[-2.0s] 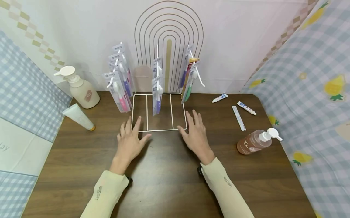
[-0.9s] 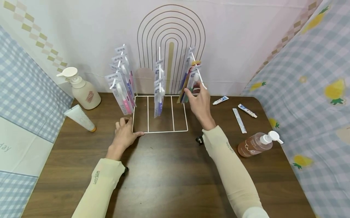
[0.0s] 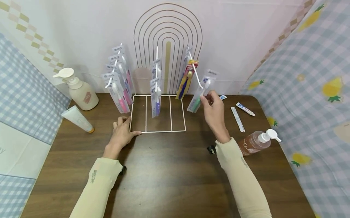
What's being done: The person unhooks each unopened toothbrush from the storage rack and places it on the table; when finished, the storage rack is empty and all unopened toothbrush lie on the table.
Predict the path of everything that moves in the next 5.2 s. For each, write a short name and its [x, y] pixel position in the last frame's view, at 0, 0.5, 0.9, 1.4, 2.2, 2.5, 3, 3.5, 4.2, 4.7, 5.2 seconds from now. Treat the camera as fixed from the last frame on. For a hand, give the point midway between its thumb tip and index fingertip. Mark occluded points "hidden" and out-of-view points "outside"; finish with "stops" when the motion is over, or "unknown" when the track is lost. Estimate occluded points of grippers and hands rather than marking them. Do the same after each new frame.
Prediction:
green toothbrush in white pack: [202, 91] [196, 120] [192, 125] stops
blue toothbrush in yellow pack: [186, 80] [186, 80] [186, 80] [186, 80] [186, 80] [186, 80] [187, 80] [185, 81] [198, 104] [200, 123] [199, 125]
right hand: [203, 98] [198, 118] [194, 122] [194, 122] [194, 122] [194, 120] [189, 85] [188, 83] [200, 98] [200, 116] [200, 119]

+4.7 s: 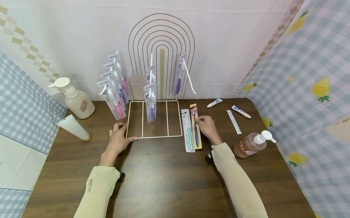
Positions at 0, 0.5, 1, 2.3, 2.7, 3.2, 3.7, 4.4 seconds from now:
purple toothbrush in white pack: [180, 75] [180, 75] [180, 75] [178, 74] [177, 73] [184, 75] [193, 97] [202, 123]
right hand: [197, 119] [197, 123] [197, 125] [181, 78] [180, 80] [187, 80] [196, 95] [204, 117]

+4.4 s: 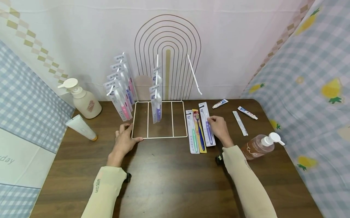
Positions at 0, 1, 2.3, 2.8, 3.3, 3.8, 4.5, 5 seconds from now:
purple toothbrush in white pack: [156, 104] [156, 104] [156, 104] [156, 104] [156, 103] [157, 101] [163, 98] [167, 99]
right hand: [209, 118] [209, 124] [192, 112] [166, 106] [159, 107] [160, 105] [167, 102] [171, 103]

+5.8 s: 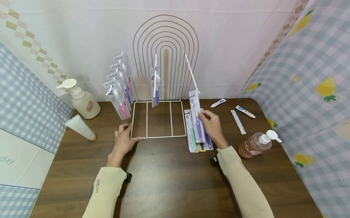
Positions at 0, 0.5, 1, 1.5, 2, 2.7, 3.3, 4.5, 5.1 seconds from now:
purple toothbrush in white pack: [197, 117] [210, 122] [210, 126] [212, 127] [211, 129] stops
purple toothbrush in white pack: [155, 87] [155, 87] [155, 87] [155, 87] [155, 87] [155, 87] [155, 87] [161, 85] [170, 101]
right hand: [199, 113] [212, 117] [212, 120] [214, 122] [213, 123] [210, 118] [179, 95] [165, 84] [174, 96]

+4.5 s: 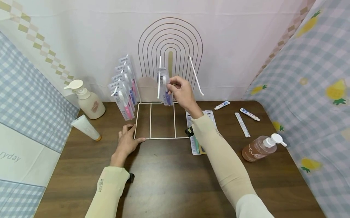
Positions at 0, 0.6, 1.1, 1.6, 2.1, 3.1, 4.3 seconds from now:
purple toothbrush in white pack: [165, 87] [174, 102] [197, 114] [217, 122] [221, 129] [221, 130] [221, 132]
right hand: [168, 85] [177, 97] [200, 104] [219, 110] [224, 118] [223, 121] [185, 130]

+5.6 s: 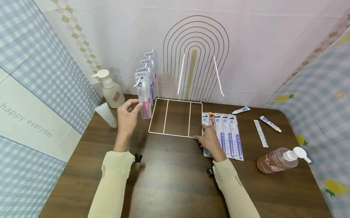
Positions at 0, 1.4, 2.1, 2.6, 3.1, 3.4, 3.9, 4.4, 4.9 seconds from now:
pink toothbrush in white pack: [144, 95] [155, 126] [145, 129] stops
pink toothbrush in white pack: [149, 85] [149, 85] [149, 85] [149, 85] [149, 85] [149, 85] [149, 85] [146, 89] [159, 94]
left hand: [144, 102] [154, 127] [145, 127] [144, 127] [144, 128] [143, 126] [144, 99] [146, 96] [154, 98]

